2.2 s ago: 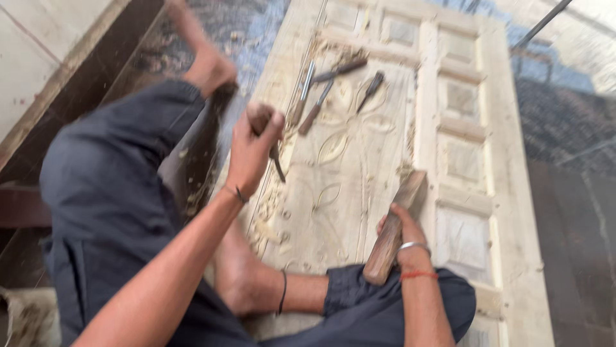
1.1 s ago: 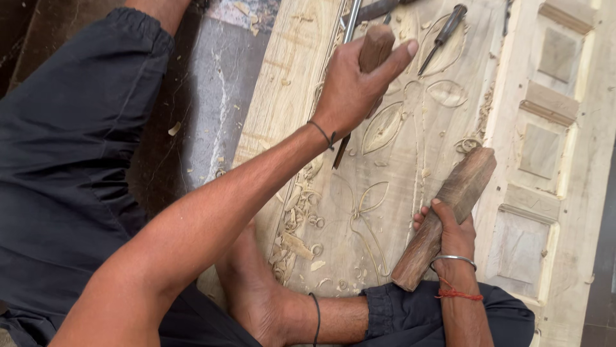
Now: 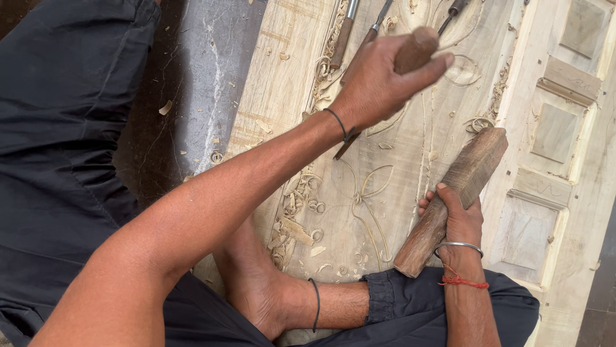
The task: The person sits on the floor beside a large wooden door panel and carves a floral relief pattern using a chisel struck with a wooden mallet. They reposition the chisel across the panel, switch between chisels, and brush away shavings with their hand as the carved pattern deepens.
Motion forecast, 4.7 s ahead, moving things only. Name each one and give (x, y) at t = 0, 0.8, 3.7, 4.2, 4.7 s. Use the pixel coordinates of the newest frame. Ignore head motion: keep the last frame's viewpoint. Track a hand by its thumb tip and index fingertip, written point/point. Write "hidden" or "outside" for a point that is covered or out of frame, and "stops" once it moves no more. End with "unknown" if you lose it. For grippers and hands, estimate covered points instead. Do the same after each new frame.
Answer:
wooden-handled carving chisel: (385, 92) (398, 89) (348, 5) (349, 7) (329, 54)
wooden block mallet: (451, 201) (582, 35) hidden hidden (414, 125)
left hand: (453, 67)/(424, 88) (457, 67)/(436, 74) (377, 11)/(364, 11) (375, 10)/(361, 9) (363, 17)/(351, 24)
right hand: (439, 187)/(448, 186) (504, 103)/(551, 16) unknown

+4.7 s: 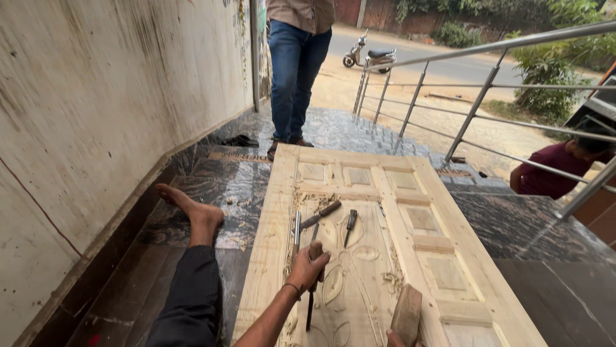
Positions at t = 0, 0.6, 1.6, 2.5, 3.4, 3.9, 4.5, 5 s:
wooden-handled carving chisel: (313, 281) (307, 284) (300, 285) (305, 286) (305, 255) (300, 255) (298, 284) (298, 285)
wooden block mallet: (405, 323) outside outside outside stops
left hand: (329, 252)/(322, 259) (322, 255)/(315, 263) (312, 257)/(307, 271) (318, 257)/(316, 258) (319, 249)/(313, 253) (315, 250)/(310, 252) (310, 254)/(304, 270) (310, 255)/(304, 269)
right hand: (391, 321)/(401, 323) (416, 334)/(413, 345) outside outside unknown

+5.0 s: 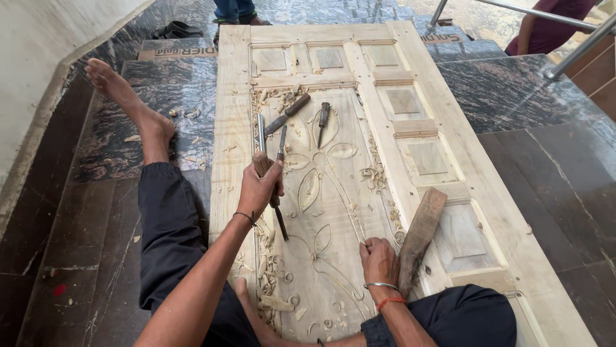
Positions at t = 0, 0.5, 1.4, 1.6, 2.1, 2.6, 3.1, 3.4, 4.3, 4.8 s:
wooden-handled carving chisel: (272, 194) (274, 193) (270, 193) (272, 194) (275, 191) (292, 187) (306, 181) stops
wooden block mallet: (419, 241) (419, 241) (415, 245) (419, 247) (423, 253) (410, 246) (334, 148) (301, 131) (314, 112) (300, 123)
left hand: (280, 162)/(276, 177) (283, 161)/(279, 178) (276, 161)/(274, 176) (278, 160)/(276, 176) (283, 159)/(279, 172) (305, 153)/(301, 163) (315, 147)/(312, 152) (315, 149)/(311, 151) (308, 148)/(307, 151) (306, 150)/(304, 153)
right hand: (357, 234)/(363, 236) (351, 231)/(354, 221) (397, 247)/(436, 223) (411, 239)/(452, 224) (441, 229)/(423, 234) (429, 230)/(423, 239) (371, 169)/(375, 130) (348, 136)/(330, 99) (340, 120)/(338, 92) (338, 122)/(330, 98)

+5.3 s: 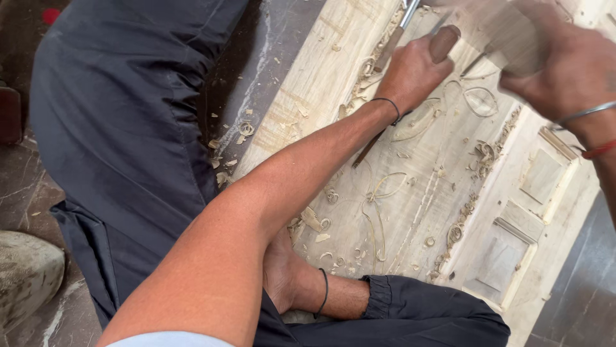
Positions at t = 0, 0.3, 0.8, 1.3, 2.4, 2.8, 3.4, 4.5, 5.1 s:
wooden-handled carving chisel: (404, 96) (398, 97) (390, 95) (386, 96) (378, 105) (375, 113) (366, 122) (350, 132) (348, 137)
wooden block mallet: (529, 46) (514, 39) (545, 15) (558, 41) (567, 17) (480, 36) (467, 41) (488, 69) (476, 90)
left hand: (445, 63)/(437, 56) (439, 58)/(430, 55) (429, 53)/(416, 48) (425, 53)/(411, 40) (410, 62)/(402, 55) (407, 67)/(397, 54) (388, 73)/(380, 68) (370, 91)/(362, 114) (365, 97)/(357, 124)
right hand: (524, 63)/(555, 26) (513, 61)/(549, 19) (512, 49)/(535, 15) (500, 36)/(527, 6) (488, 33)/outside (497, 62)/(519, 1) (475, 74)/(493, 17) (457, 101)/(456, 43) (446, 98)/(452, 32)

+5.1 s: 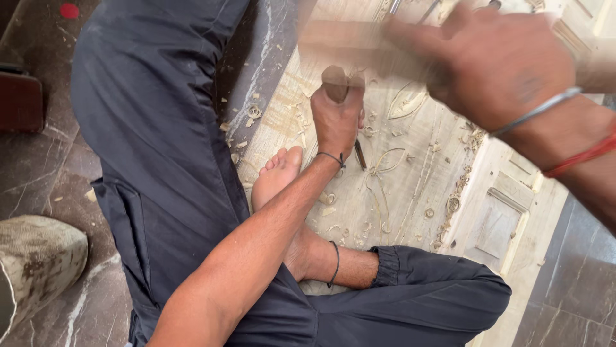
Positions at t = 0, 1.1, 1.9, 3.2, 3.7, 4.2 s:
wooden-handled carving chisel: (347, 117) (344, 133) (392, 110) (412, 126) (412, 126) (390, 118)
wooden block mallet: (457, 56) (475, 82) (520, 86) (528, 110) (513, 103) (507, 164)
left hand: (360, 78)/(354, 104) (351, 91)/(348, 115) (399, 72)/(389, 92) (454, 107)/(443, 99) (457, 108)/(444, 104) (455, 95)/(423, 111)
right hand: (432, 68)/(433, 7) (422, 91)/(387, 42) (477, 123)/(524, 35) (489, 123)/(514, 102) (500, 125)/(531, 82) (477, 179)/(523, 140)

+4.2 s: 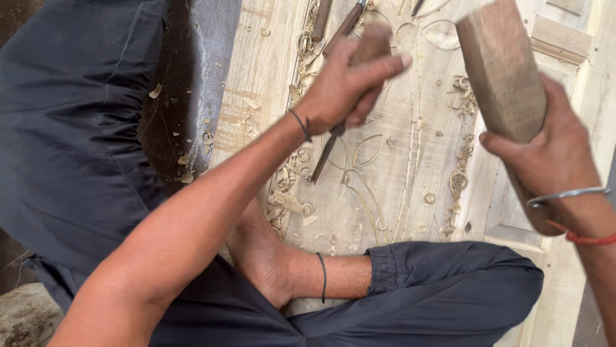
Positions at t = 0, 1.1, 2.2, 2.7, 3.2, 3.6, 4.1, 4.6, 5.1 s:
wooden-handled carving chisel: (349, 102) (270, 90) (429, 60) (392, 90) (392, 114) (405, 120) (401, 124) (412, 135) (414, 143)
wooden block mallet: (515, 116) (467, 210) outside (546, 187) (457, 215) (450, 212) stops
left hand: (413, 55)/(387, 83) (338, 117)/(341, 108) (565, 3)/(550, 25) (474, 44)/(455, 52) (463, 80)/(420, 98) (472, 109)/(447, 114) (467, 111)/(437, 122) (481, 138)/(456, 132) (472, 150)/(444, 150)
right hand: (481, 142)/(529, 80) (470, 190)/(461, 189) outside (545, 178)/(538, 161) (448, 202)/(450, 199) (440, 202)/(448, 200) stops

